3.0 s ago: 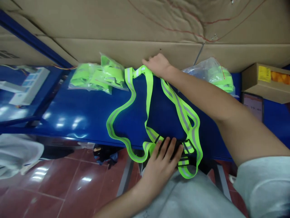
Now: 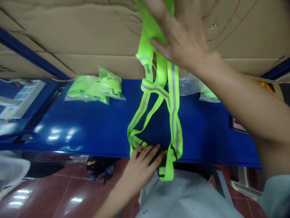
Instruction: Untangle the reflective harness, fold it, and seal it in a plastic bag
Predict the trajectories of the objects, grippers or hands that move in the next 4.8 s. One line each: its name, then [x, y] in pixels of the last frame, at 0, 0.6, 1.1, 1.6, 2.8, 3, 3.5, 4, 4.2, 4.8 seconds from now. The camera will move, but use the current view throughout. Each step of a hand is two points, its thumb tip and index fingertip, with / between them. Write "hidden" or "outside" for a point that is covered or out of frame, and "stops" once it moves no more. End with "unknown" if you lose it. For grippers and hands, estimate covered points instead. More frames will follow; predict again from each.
neon green reflective harness: [156, 94] [164, 116] [162, 109] [161, 112] [161, 112] stops
left hand: [152, 159]/[162, 154] [173, 161]/[178, 152] [173, 155]/[173, 145] [152, 148]/[158, 144] [152, 148]/[154, 140] [152, 148]/[154, 140] [153, 145]/[153, 138] [156, 150]/[155, 136] [148, 141]/[143, 133] [144, 123]/[141, 121]
right hand: [150, 42]/outside [163, 80]/[150, 73] [178, 157]/[169, 150] [189, 136]/[181, 135] [185, 146]/[181, 137] [186, 146]/[182, 137] [189, 146]/[184, 137] [192, 141]/[184, 133] [197, 135]/[190, 128] [199, 127]/[190, 119]

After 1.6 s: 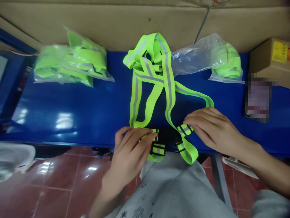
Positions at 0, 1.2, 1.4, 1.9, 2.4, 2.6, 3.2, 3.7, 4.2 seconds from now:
neon green reflective harness: [159, 97] [159, 96] [159, 96] [160, 95] [162, 95] [165, 96] [162, 96] [161, 90] [159, 89]
left hand: [149, 140]/[155, 136] [149, 139]/[151, 129] [149, 138]/[151, 129] [150, 136]/[150, 128] [153, 140]/[152, 125] [144, 131]/[138, 122] [138, 111]/[134, 108] [166, 128]/[169, 112] [167, 125]/[168, 113]
right hand: [193, 127]/[183, 125] [186, 136]/[182, 126] [188, 136]/[183, 126] [191, 136]/[186, 126] [196, 130]/[187, 121] [202, 124]/[194, 115] [206, 115]/[196, 106] [171, 125]/[174, 117] [172, 123]/[176, 119]

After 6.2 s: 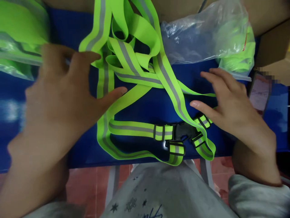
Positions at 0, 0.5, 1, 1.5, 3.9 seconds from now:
neon green reflective harness: [145, 82] [149, 80] [151, 80] [145, 87] [141, 90]
left hand: [131, 104]/[98, 55] [137, 127]/[127, 68] unknown
right hand: [192, 105]/[197, 73] [183, 107]/[179, 91] [198, 101]/[201, 83] [171, 116]/[166, 103] [162, 141]/[151, 123]

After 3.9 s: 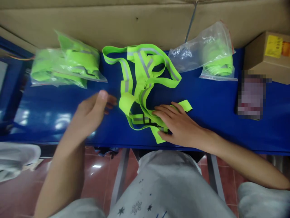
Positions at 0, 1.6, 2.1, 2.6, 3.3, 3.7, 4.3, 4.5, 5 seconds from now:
neon green reflective harness: [145, 91] [153, 97] [159, 104] [156, 103] [158, 104] [164, 101] [163, 86] [160, 88] [162, 80]
right hand: [159, 129]/[152, 115] [166, 127]/[178, 130] [178, 127]/[178, 120] [149, 85]/[149, 66] [148, 58]/[148, 58] [163, 55]/[167, 50] [227, 9]/outside [220, 30]/[213, 34] [152, 18]/outside

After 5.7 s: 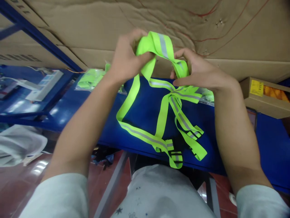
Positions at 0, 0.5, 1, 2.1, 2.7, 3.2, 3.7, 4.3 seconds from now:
neon green reflective harness: [165, 97] [156, 90] [155, 92] [170, 98] [177, 97] [177, 97] [177, 97] [180, 99]
left hand: [155, 55]/[152, 48] [121, 13]/[104, 11] outside [142, 82]/[132, 66] [160, 121]/[166, 118] [147, 122]/[152, 114] [170, 109]/[168, 100] [159, 82]/[161, 75]
right hand: [175, 86]/[171, 66] [178, 79]/[179, 74] [170, 92]/[165, 89] [192, 56]/[196, 58] [206, 39]/[205, 40] [204, 35]/[202, 40] [188, 44]/[186, 53] [204, 67]/[204, 54]

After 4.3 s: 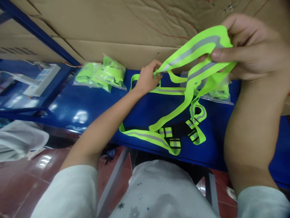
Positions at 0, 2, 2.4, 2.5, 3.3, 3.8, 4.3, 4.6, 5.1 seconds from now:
neon green reflective harness: [181, 94] [168, 86] [169, 86] [167, 81] [164, 97] [165, 97] [168, 100] [168, 100] [168, 102]
left hand: [160, 77]/[161, 69] [139, 24]/[131, 24] [132, 31]/[125, 24] [121, 18]/[119, 10] [122, 47]/[112, 43] [125, 42]/[113, 39] [130, 51]/[121, 46] [132, 58]/[128, 54] [154, 120]/[141, 118]
right hand: [209, 58]/[210, 42] [206, 53]/[205, 55] unknown

